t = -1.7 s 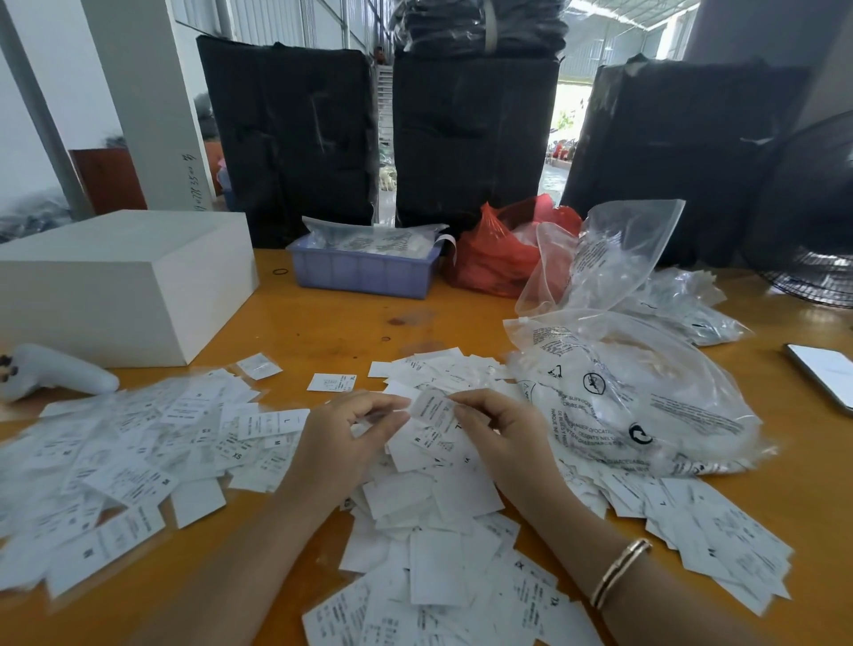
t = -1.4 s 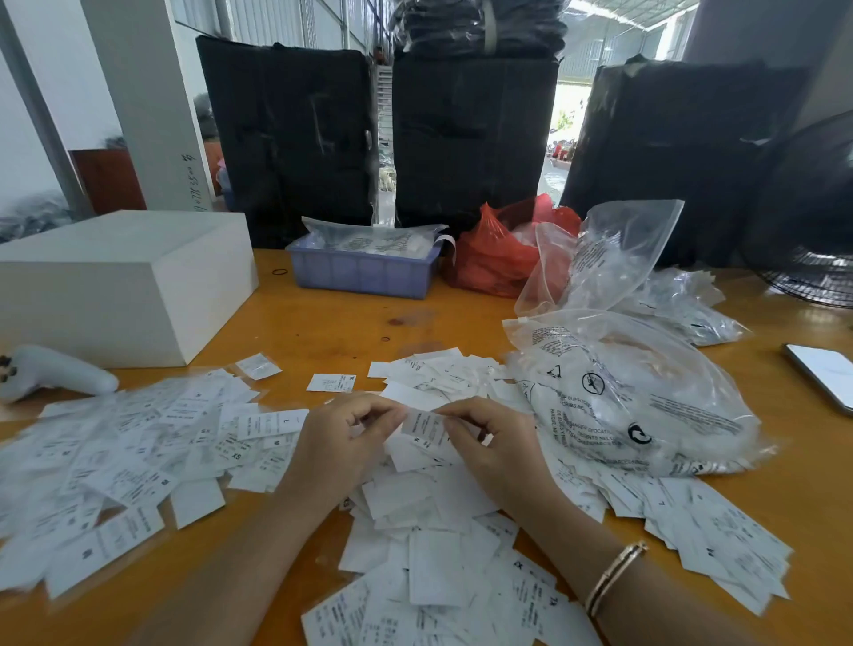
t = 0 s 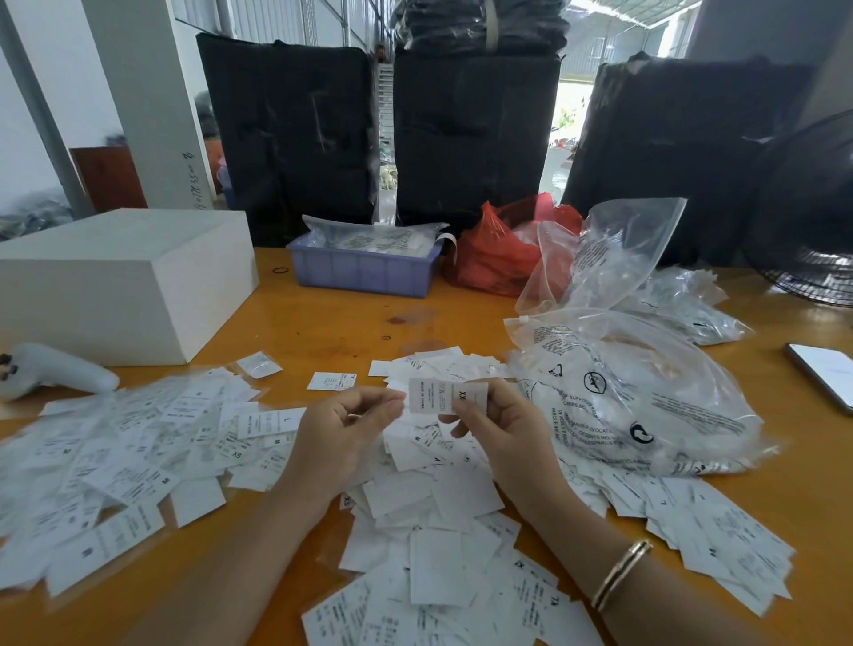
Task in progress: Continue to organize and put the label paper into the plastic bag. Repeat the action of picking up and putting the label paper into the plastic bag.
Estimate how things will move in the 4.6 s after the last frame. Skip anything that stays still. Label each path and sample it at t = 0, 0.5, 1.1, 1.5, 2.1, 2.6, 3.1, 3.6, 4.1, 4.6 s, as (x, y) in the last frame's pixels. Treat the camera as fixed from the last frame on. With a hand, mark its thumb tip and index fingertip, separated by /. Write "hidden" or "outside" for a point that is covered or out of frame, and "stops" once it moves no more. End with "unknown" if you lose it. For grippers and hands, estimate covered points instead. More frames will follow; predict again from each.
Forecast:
white printed label: (446, 397) (434, 416) (396, 427) (356, 407) hidden hidden hidden hidden hidden hidden
small clear plastic sleeve: (384, 424) (389, 424) (393, 429) (356, 410) hidden hidden hidden hidden hidden hidden
white printed label: hidden hidden hidden hidden hidden hidden (434, 440) (443, 417) (435, 409) (433, 420)
small clear plastic sleeve: hidden hidden hidden hidden hidden (420, 409) (372, 407) (372, 407) (381, 408) (372, 405)
left hand: (400, 399)/(402, 398) (402, 400)/(405, 401) (421, 420)/(427, 423) (380, 394)/(382, 386) (321, 397)/(315, 381) (419, 422)/(426, 389) (377, 388)/(383, 383) (380, 389)/(380, 381) (382, 384)/(398, 386) (374, 392)/(376, 387)
right hand: (457, 401)/(448, 397) (441, 414)/(433, 416) (425, 435)/(420, 437) (538, 345)/(522, 331) (624, 378)/(603, 384) (438, 390)/(426, 394) (425, 441)/(421, 423) (454, 411)/(442, 410) (460, 402)/(440, 398) (444, 417)/(422, 418)

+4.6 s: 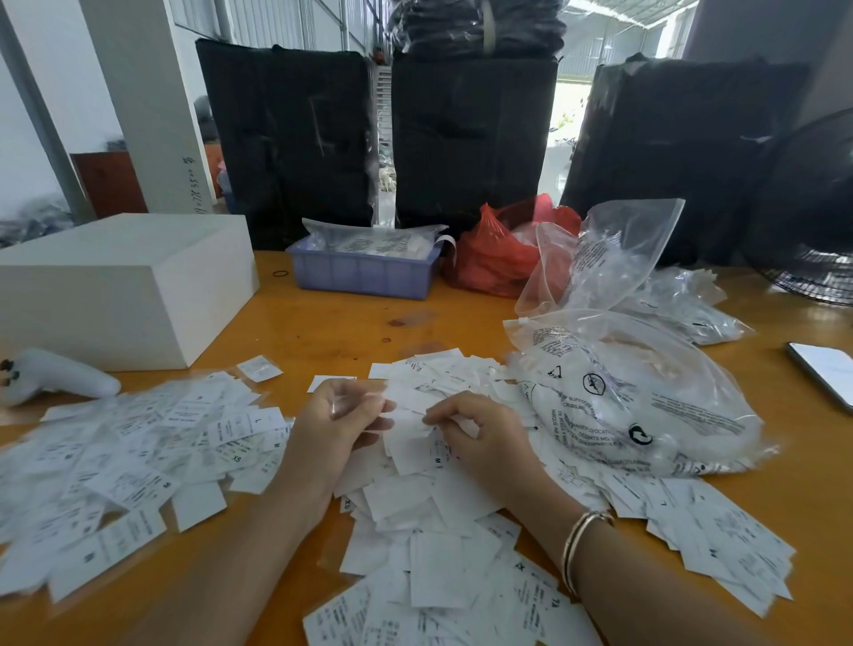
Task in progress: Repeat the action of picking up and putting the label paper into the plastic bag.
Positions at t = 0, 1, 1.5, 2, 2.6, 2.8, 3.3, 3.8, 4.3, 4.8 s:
white printed label: (433, 422) (422, 412) (456, 368) (435, 382) (429, 399) (443, 394) (445, 392) (439, 397) stops
small clear plastic sleeve: (372, 408) (394, 414) (385, 421) (388, 423) (383, 416) (381, 416) (380, 415) (383, 416) (388, 417) (395, 416)
left hand: (374, 395)/(376, 390) (415, 417)/(404, 392) (412, 413)/(404, 418) (418, 420)/(405, 420) (411, 411)/(411, 404) (408, 407)/(412, 401) (405, 404)/(410, 397) (408, 404)/(413, 399) (406, 401)/(411, 394) (412, 408)/(415, 397)
right hand: (443, 419)/(421, 421) (421, 416)/(414, 402) (455, 389)/(468, 349) (429, 390)/(440, 376) (442, 394)/(438, 395) (448, 395)/(439, 397) (447, 396)/(439, 391) (436, 399)/(432, 392) (435, 402)/(435, 403) (445, 405)/(432, 405)

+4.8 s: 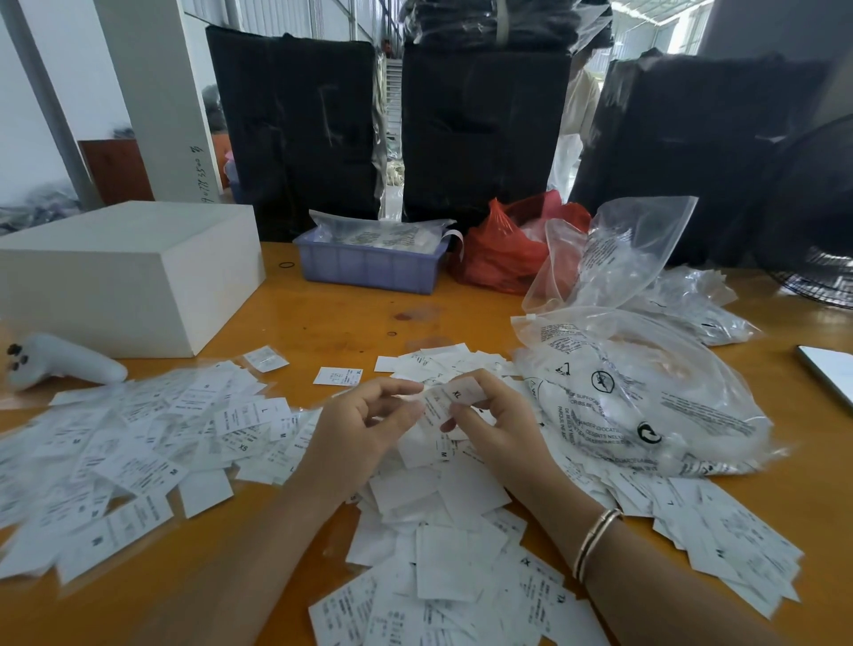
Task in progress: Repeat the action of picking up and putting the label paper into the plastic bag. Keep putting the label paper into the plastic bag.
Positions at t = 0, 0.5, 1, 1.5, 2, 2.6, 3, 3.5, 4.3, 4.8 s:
white printed label: (449, 397) (441, 407) (444, 397) (424, 400) (401, 413) (319, 437) (288, 437) stops
small clear plastic sleeve: (405, 408) (405, 415) (406, 407) (407, 411) (399, 414) (318, 439) (285, 441) stops
small clear plastic sleeve: hidden hidden hidden hidden hidden hidden hidden (437, 412) (384, 409) (376, 396)
left hand: (420, 401)/(423, 390) (412, 390)/(413, 396) (411, 398)/(415, 382) (413, 396)/(411, 392) (411, 395)/(411, 396) (304, 398)/(301, 373) (407, 423)/(421, 421) (444, 420)/(440, 393) (393, 384)/(402, 385) (397, 384)/(395, 386)
right hand: (453, 400)/(440, 399) (447, 404)/(435, 405) (454, 401)/(443, 397) (448, 389)/(448, 371) (419, 417)/(409, 407) (636, 386)/(619, 396) (625, 355)/(618, 360) (455, 399)/(450, 405) (455, 426)/(442, 397) (443, 434)/(440, 414)

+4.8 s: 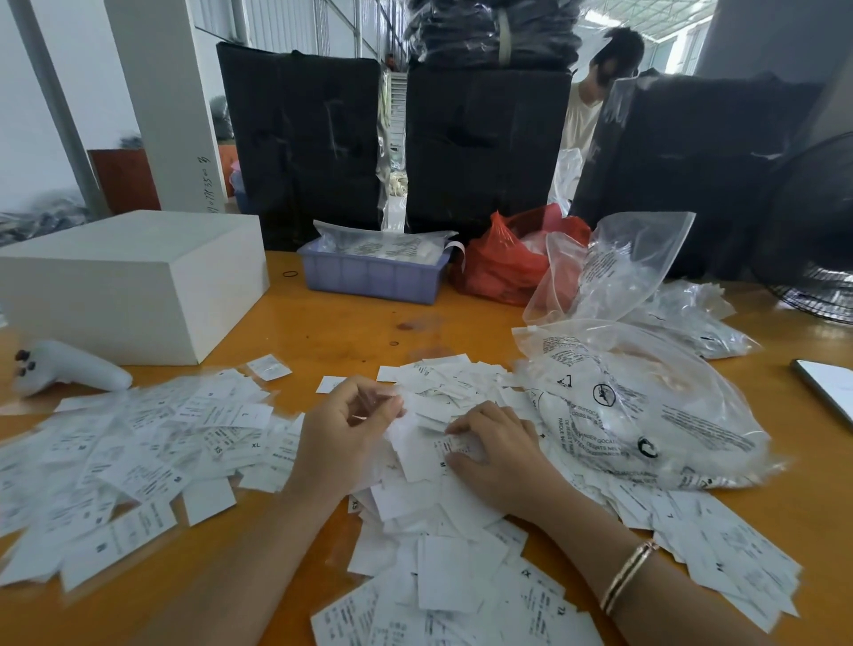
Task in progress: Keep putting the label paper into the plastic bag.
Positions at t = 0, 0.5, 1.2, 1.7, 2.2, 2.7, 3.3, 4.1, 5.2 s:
white printed label: (456, 449) (458, 430) (458, 415) (468, 406) (462, 410) (442, 433) (474, 388) (472, 385) (460, 394)
small clear plastic sleeve: (378, 406) (383, 418) (403, 437) (402, 437) (403, 438) (409, 434) (408, 427) (417, 440) (408, 425)
left hand: (399, 394)/(397, 396) (406, 404)/(409, 405) (431, 433)/(423, 429) (431, 432)/(427, 430) (432, 433)/(426, 433) (432, 427)/(426, 424) (418, 404)/(431, 405) (427, 412)/(447, 420) (432, 426)/(420, 436)
right hand: (444, 445)/(441, 424) (462, 422)/(458, 409) (469, 407)/(456, 396) (481, 397)/(471, 385) (475, 401)/(463, 389) (452, 423)/(431, 416) (487, 390)/(480, 388) (483, 386)/(475, 383) (473, 396)/(467, 389)

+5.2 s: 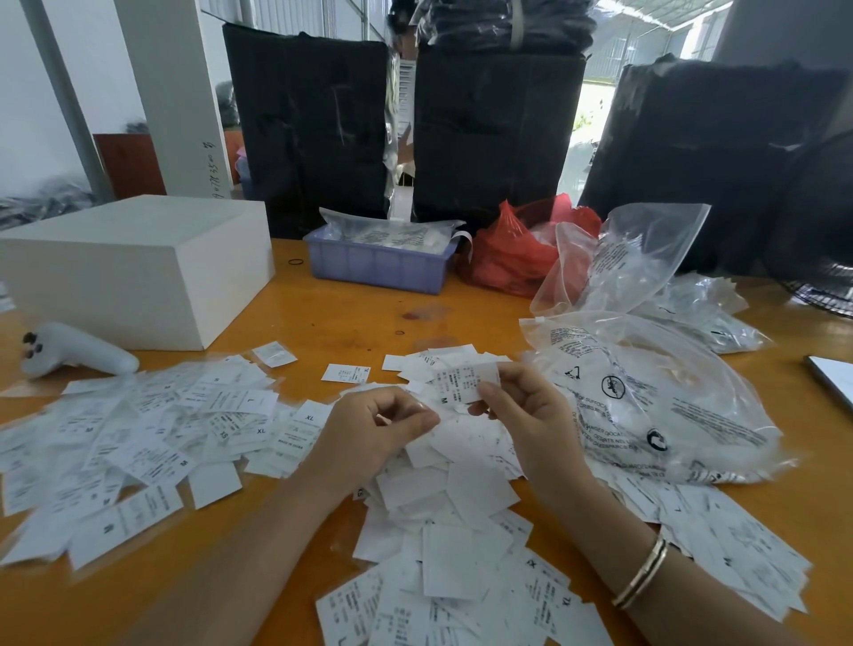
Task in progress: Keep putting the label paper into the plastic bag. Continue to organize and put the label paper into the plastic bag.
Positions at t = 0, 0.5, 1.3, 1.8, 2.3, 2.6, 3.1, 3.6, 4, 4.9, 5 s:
white printed label: (468, 384) (469, 379) (481, 372) (471, 371) (460, 381) (466, 377) (476, 373) (460, 403) (456, 418) (458, 430) (460, 429)
small clear plastic sleeve: (414, 413) (410, 417) (416, 419) (417, 421) (418, 419) (418, 409) (416, 414) (415, 412) (413, 417) (418, 428) (419, 430)
left hand: (438, 415)/(426, 425) (437, 413)/(431, 403) (427, 395)/(439, 410) (426, 394)/(436, 428) (425, 396)/(443, 430) (422, 399)/(437, 395) (433, 408)/(434, 403) (433, 406)/(428, 399) (438, 409)/(430, 406) (438, 407)/(432, 413) (438, 410)/(436, 414)
right hand: (480, 386)/(475, 378) (481, 383)/(475, 373) (496, 374)/(488, 353) (485, 378)/(491, 338) (476, 387)/(476, 351) (483, 383)/(492, 335) (490, 376)/(492, 340) (449, 402)/(445, 392) (448, 408)/(443, 414) (451, 419)/(444, 419) (453, 414)/(441, 409)

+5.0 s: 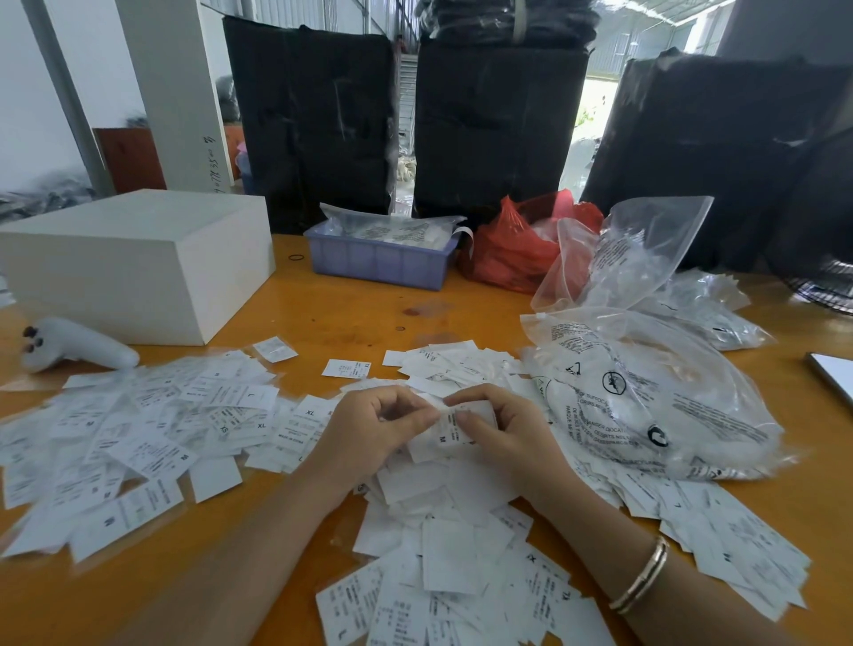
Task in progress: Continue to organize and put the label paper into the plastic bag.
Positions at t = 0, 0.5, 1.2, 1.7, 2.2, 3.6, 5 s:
white printed label: (461, 425) (461, 428) (464, 427) (468, 421) (467, 396) (455, 419) (466, 396)
small clear plastic sleeve: (420, 425) (421, 426) (421, 420) (423, 420) (414, 405) stops
left hand: (438, 405)/(436, 410) (440, 403)/(430, 424) (436, 399)/(433, 407) (440, 396)/(437, 414) (425, 383)/(421, 406) stops
right hand: (454, 410)/(442, 404) (452, 414)/(444, 413) (453, 409)/(443, 409) (458, 405)/(447, 404) (465, 391)/(466, 369) (450, 405)/(432, 408) (462, 401)/(455, 367)

